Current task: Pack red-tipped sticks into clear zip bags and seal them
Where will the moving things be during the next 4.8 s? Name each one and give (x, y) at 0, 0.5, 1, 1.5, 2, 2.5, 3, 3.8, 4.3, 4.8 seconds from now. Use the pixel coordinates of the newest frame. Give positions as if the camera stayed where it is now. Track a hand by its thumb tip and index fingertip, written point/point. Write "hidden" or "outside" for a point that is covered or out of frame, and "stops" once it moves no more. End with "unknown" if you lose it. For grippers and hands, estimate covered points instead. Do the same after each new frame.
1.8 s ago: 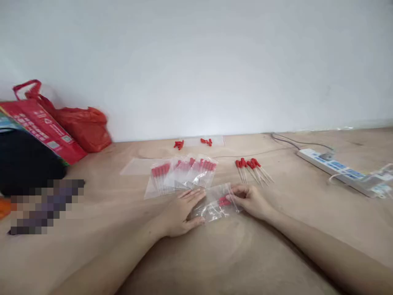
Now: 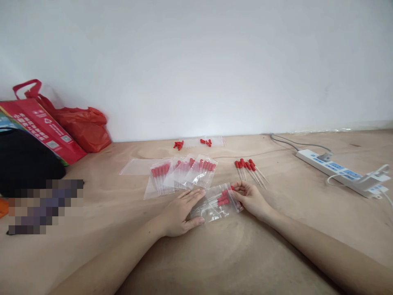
red-tipped dropper stick: (223, 193) (214, 200) (214, 200) (214, 200) hidden hidden hidden hidden hidden hidden
red-tipped dropper stick: (258, 171) (258, 171) (258, 170) (245, 179) (222, 193) (218, 202) (218, 203) (218, 203) (218, 203) hidden
red-tipped dropper stick: (254, 173) (254, 173) (254, 173) (254, 173) (254, 173) (254, 173) (256, 173) (242, 180) (243, 180) (221, 195)
right hand: (229, 191)/(233, 189) (230, 187)/(229, 191) (250, 167)/(251, 164) (245, 174)/(253, 166) (227, 189)/(231, 186) (226, 192)/(223, 198) (250, 169)/(252, 165) (246, 175)/(249, 170) (247, 174)/(251, 172) (227, 195)/(230, 196)

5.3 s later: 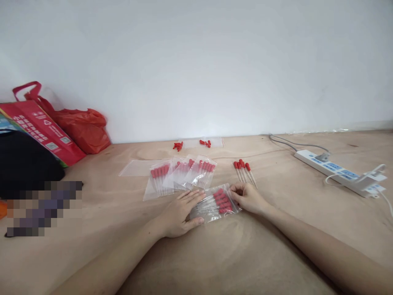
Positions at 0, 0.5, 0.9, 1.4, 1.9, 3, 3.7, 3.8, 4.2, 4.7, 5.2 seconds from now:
clear zip bag: (216, 203) (216, 204) (215, 189) (213, 174) stops
clear zip bag: (136, 168) (136, 168) (136, 168) (139, 169) (162, 176) (213, 212) (216, 209) (216, 209) (221, 209) stops
red-tipped dropper stick: (251, 175) (251, 175) (251, 175) (251, 175) (251, 175) (251, 175) (251, 175) (251, 175) (253, 174) (254, 170) (247, 184)
right hand: (227, 194)/(230, 200) (225, 196)/(230, 197) (227, 173)/(229, 171) (217, 159)/(216, 156) (234, 194)/(233, 196) (236, 228)/(224, 214) (238, 224)/(235, 224) (238, 220)/(236, 221) (250, 172)/(251, 174) (248, 165)/(253, 169) (250, 173)/(254, 169)

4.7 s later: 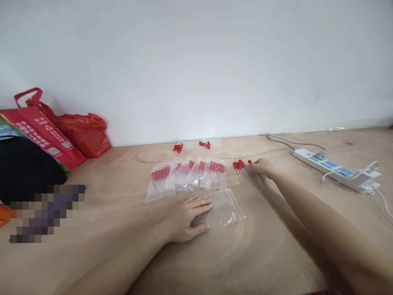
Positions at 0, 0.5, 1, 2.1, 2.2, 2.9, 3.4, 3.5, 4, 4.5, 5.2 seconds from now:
red-tipped dropper stick: (254, 170) (247, 183) (233, 193) (217, 211) stops
red-tipped dropper stick: (246, 172) (246, 172) (246, 172) (246, 171) (246, 171) (244, 186) (221, 202) (217, 204) stops
red-tipped dropper stick: (243, 170) (243, 170) (243, 170) (243, 170) (243, 170) (243, 170) (243, 170) (243, 170) (244, 171) (245, 177) (232, 189)
left hand: (209, 229)/(215, 208) (209, 229)/(214, 207) (209, 228)/(213, 200) (208, 222)/(215, 208) (208, 222)/(215, 208) (208, 225)/(215, 208) (208, 225)/(215, 204) (208, 225)/(215, 203) (207, 224)/(215, 205) (208, 222)/(214, 204) (207, 223)/(214, 200)
right hand: (248, 165)/(252, 169) (249, 173)/(253, 169) (238, 190)/(239, 187) (237, 160)/(241, 160) (236, 160)/(239, 162) (255, 170)/(256, 175) (232, 199)/(231, 194) (230, 201)/(230, 198) (240, 168)/(245, 165) (244, 173)/(250, 164) (237, 182)/(240, 184)

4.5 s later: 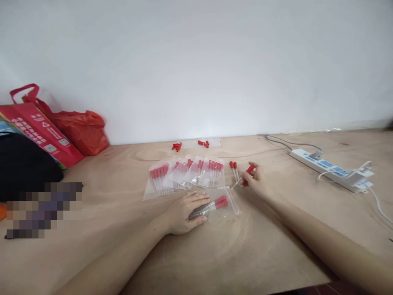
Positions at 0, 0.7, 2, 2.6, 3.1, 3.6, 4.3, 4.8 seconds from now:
red-tipped dropper stick: (243, 176) (230, 188) (213, 204) hidden hidden hidden hidden hidden
red-tipped dropper stick: (236, 172) (236, 172) (238, 172) (240, 185) (233, 187) (217, 197) (212, 201) hidden
red-tipped dropper stick: (233, 172) (233, 172) (233, 172) (233, 172) (233, 172) (233, 172) (233, 171) (243, 177)
left hand: (205, 220)/(212, 202) (205, 221)/(212, 198) (205, 220)/(217, 210) unknown
right hand: (242, 172)/(248, 164) (235, 181)/(238, 182) (234, 164)/(237, 165) (249, 175)/(252, 174) (244, 178)/(247, 178) (224, 192)/(226, 190) (233, 167)/(236, 164) (244, 170)/(246, 164)

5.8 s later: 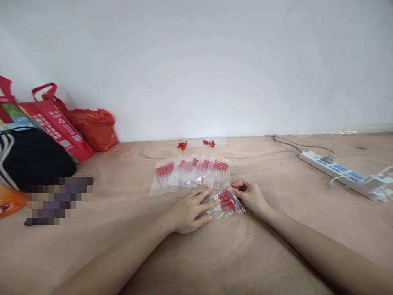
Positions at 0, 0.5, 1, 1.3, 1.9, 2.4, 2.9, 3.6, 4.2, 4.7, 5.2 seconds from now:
clear zip bag: (220, 173) (220, 173) (220, 173) (220, 173) (207, 171) (182, 174) stops
clear zip bag: (222, 202) (221, 202) (223, 204) (247, 204) (247, 193) (213, 180) (212, 178) (211, 173) stops
overlapping bunch of filled zip bags: (183, 175) (183, 175) (183, 175) (183, 175) (176, 176) (149, 181) (151, 178) stops
right hand: (228, 189)/(232, 189) (226, 189)/(228, 190) (230, 194)/(230, 193) (255, 194)/(252, 195) (260, 187)/(256, 185) (229, 193)/(222, 183) (227, 187)/(226, 188) (225, 185)/(221, 185) (227, 184)/(223, 185) (213, 187)/(212, 186) (207, 186)/(208, 187)

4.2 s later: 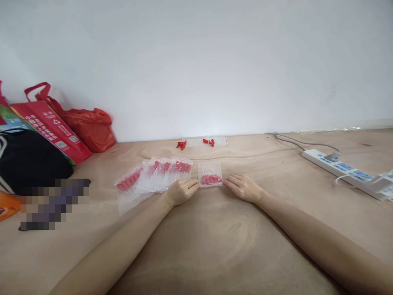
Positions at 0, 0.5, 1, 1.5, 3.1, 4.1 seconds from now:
clear zip bag: (181, 174) (181, 174) (181, 174) (181, 174) (181, 172) (211, 175)
clear zip bag: (210, 175) (209, 175) (210, 175) (208, 173) (245, 167) (247, 168)
left hand: (198, 186)/(200, 187) (201, 188)/(202, 188) (201, 188)/(204, 187) (199, 187)/(202, 187) (188, 160)/(180, 161) (203, 187)/(204, 190)
right hand: (227, 185)/(223, 185) (213, 188)/(212, 187) (207, 187)/(208, 188) (221, 182)/(222, 183) (240, 176)/(237, 172) (225, 183)/(219, 183)

